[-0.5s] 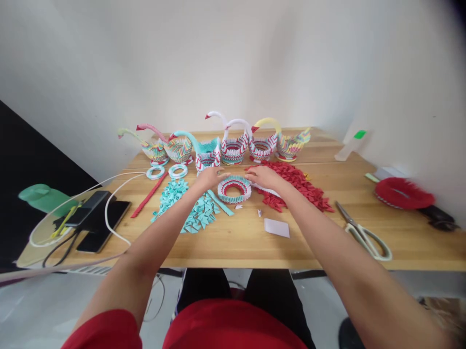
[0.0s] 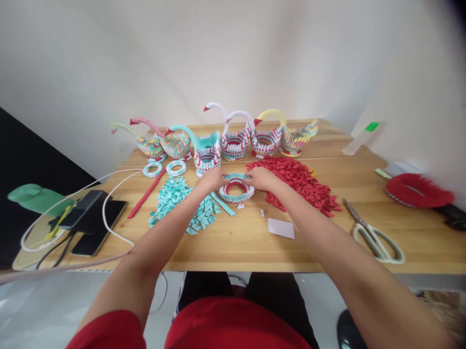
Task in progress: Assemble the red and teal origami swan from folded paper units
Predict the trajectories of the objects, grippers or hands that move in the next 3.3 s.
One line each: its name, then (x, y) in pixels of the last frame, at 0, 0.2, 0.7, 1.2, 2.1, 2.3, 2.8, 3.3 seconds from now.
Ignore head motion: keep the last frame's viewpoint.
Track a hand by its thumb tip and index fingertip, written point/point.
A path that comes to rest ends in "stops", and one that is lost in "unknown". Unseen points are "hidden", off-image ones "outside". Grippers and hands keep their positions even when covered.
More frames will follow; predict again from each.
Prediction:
left hand: (228, 181)/(226, 182) (229, 180)/(227, 181) (235, 177)/(230, 172) (232, 173)/(229, 169) (244, 204)/(241, 200) (245, 205)/(242, 201) (223, 189)/(231, 186) (234, 198)/(238, 194)
right hand: (244, 180)/(248, 183) (244, 180)/(247, 182) (238, 179)/(241, 174) (241, 174)/(242, 169) (250, 196)/(250, 200) (249, 195)/(250, 198) (243, 203)/(233, 196) (249, 202)/(239, 192)

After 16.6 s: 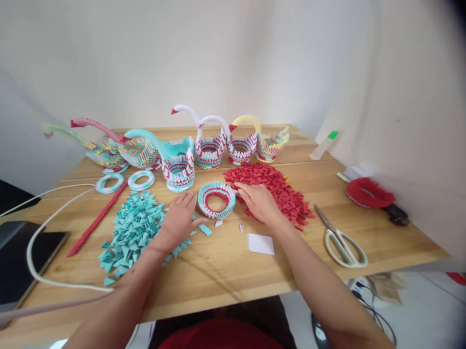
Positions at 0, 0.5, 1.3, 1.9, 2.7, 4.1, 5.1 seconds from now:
left hand: (207, 218)/(198, 195) (195, 205)/(193, 192) (219, 211)/(220, 206) (202, 206)/(197, 182) (207, 207)/(200, 183) (218, 231)/(193, 175) (220, 223)/(203, 181)
right hand: (240, 190)/(232, 184) (241, 196)/(231, 195) (224, 208)/(220, 206) (234, 199)/(234, 173) (225, 210)/(234, 170) (225, 225)/(239, 171) (221, 222)/(236, 170)

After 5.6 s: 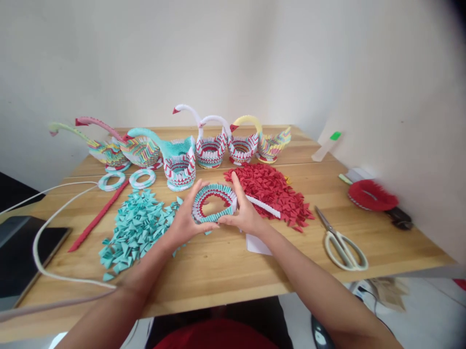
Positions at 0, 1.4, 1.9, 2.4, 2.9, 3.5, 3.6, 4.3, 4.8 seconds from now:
left hand: (218, 227)/(201, 179) (215, 232)/(190, 175) (210, 215)/(192, 173) (209, 214)/(191, 175) (214, 226)/(194, 179) (215, 229)/(198, 183) (215, 229)/(198, 183) (214, 227)/(194, 178) (215, 226)/(201, 178)
right hand: (219, 222)/(235, 170) (224, 209)/(233, 172) unknown

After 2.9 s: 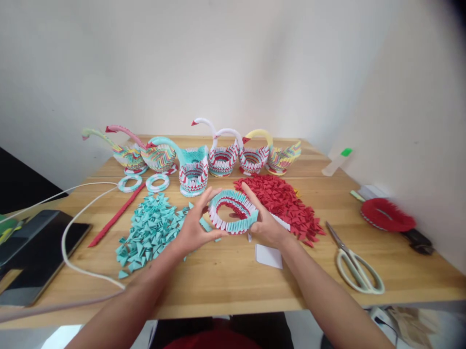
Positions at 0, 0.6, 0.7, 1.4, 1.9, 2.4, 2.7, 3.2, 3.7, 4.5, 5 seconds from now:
red, teal and white origami ring: (233, 211) (233, 213) (233, 213) (233, 209) (233, 206) (228, 205) (230, 208) (231, 210) (224, 208) (227, 213) (227, 214)
left hand: (227, 233)/(211, 187) (227, 236)/(214, 191) (227, 236)/(214, 191) (226, 234)/(210, 186) (227, 233)/(217, 186) (222, 227)/(206, 182) (230, 230)/(212, 183) (233, 232)/(219, 186) (205, 214)/(208, 184) (210, 217)/(212, 186) (213, 216)/(213, 186)
right hand: (252, 228)/(245, 183) (247, 234)/(244, 185) (249, 235)/(244, 185) (245, 227)/(251, 180) (237, 232)/(258, 179) (245, 237)/(255, 179) (243, 229)/(249, 182) (233, 236)/(239, 185) (259, 207)/(241, 186) (244, 239)/(244, 186) (236, 237)/(235, 204)

